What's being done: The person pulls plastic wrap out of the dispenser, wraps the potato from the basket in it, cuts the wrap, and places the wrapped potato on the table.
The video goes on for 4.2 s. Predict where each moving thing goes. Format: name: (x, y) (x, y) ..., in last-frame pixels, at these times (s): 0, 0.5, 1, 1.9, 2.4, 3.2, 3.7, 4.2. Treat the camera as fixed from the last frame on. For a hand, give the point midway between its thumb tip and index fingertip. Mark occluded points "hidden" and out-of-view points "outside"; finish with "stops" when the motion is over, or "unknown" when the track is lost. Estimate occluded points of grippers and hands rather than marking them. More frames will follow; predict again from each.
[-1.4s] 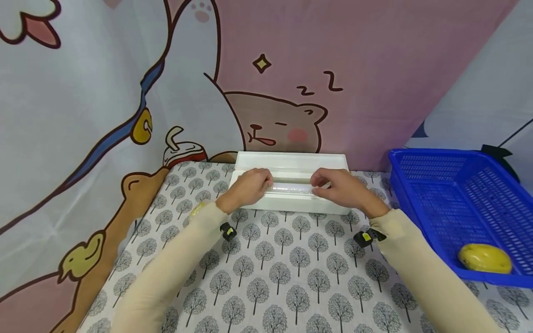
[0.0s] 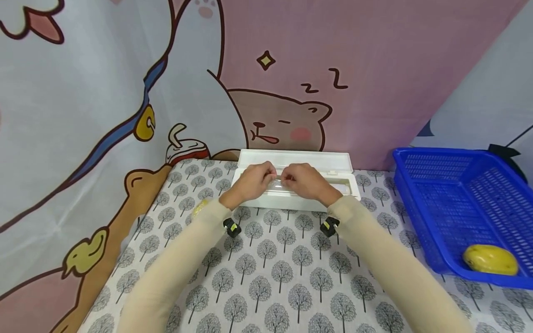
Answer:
clear plastic wrap: (279, 181) (279, 182) (278, 182) (274, 180) (283, 181) (285, 181) (288, 181) (295, 180)
left hand: (281, 176) (278, 180) (277, 178) (275, 176) (275, 175) (272, 179) (271, 173) (270, 170)
right hand: (288, 184) (289, 180) (289, 179) (287, 180) (307, 180) (309, 177) (317, 180) (333, 176)

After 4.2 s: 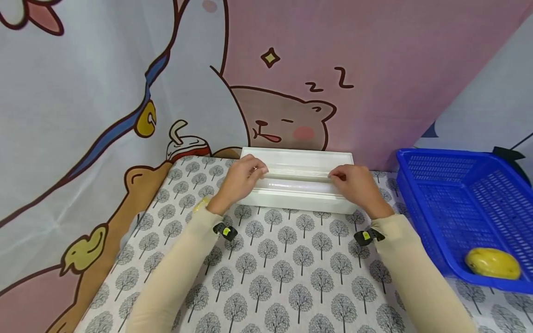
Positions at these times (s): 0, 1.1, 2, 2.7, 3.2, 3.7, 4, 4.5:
clear plastic wrap: (297, 179) (298, 174) (296, 171) (298, 166) (298, 158) (299, 152) (299, 148) (301, 141)
left hand: (272, 170) (263, 167) (261, 163) (257, 154) (255, 140) (254, 131) (252, 125) (250, 114)
right hand: (336, 176) (346, 168) (346, 167) (352, 159) (357, 146) (358, 136) (361, 131) (367, 120)

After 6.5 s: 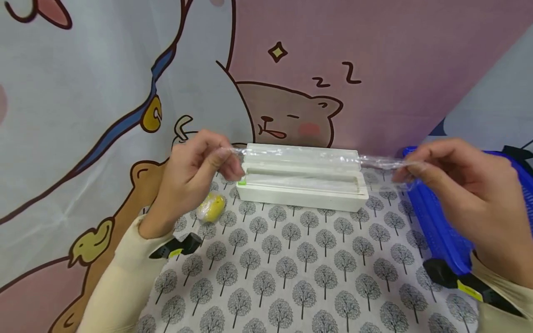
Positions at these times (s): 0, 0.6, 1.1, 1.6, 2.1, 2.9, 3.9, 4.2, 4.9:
clear plastic wrap: (312, 169) (306, 252) (300, 247) (299, 254) (299, 258) (299, 260) (300, 258) (300, 258) (302, 251)
left hand: (236, 153) (246, 260) (249, 291) (248, 308) (245, 317) (257, 211) (254, 185) (254, 185) (259, 179)
right hand: (417, 165) (389, 280) (365, 313) (364, 328) (370, 328) (364, 244) (362, 195) (362, 194) (365, 189)

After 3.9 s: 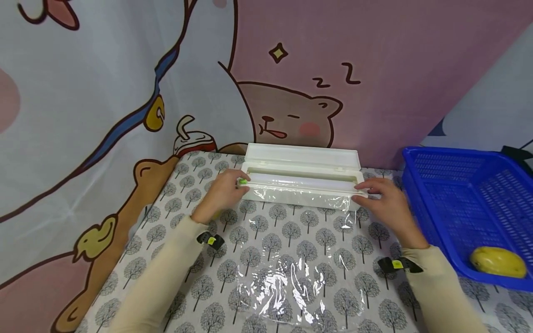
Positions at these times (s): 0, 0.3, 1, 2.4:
right hand: (361, 194) (361, 193) (364, 189) (466, 190)

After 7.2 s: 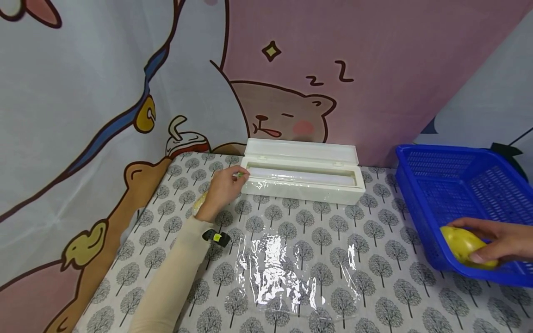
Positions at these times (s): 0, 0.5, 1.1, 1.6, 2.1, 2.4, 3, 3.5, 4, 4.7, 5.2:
yellow potato: hidden hidden (470, 231) (448, 224) (403, 229) (377, 234) (333, 253) (301, 271) (293, 283) (295, 283) (297, 279)

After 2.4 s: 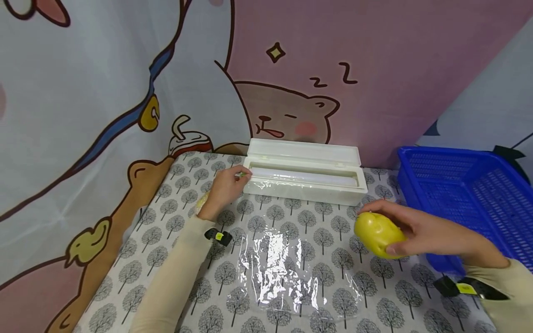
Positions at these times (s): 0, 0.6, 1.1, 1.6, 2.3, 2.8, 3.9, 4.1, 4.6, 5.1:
yellow potato: (380, 235) (336, 254) (304, 271) (295, 283) (297, 283) (299, 279) stops
left hand: (256, 175) (257, 175) (256, 175) (256, 174) (256, 174) (257, 174) (256, 174) (256, 174) (255, 174) (263, 228)
right hand: (378, 232) (334, 255) (303, 274) (297, 288) (300, 286) (304, 281) (307, 276) (311, 274) (336, 282) (348, 305)

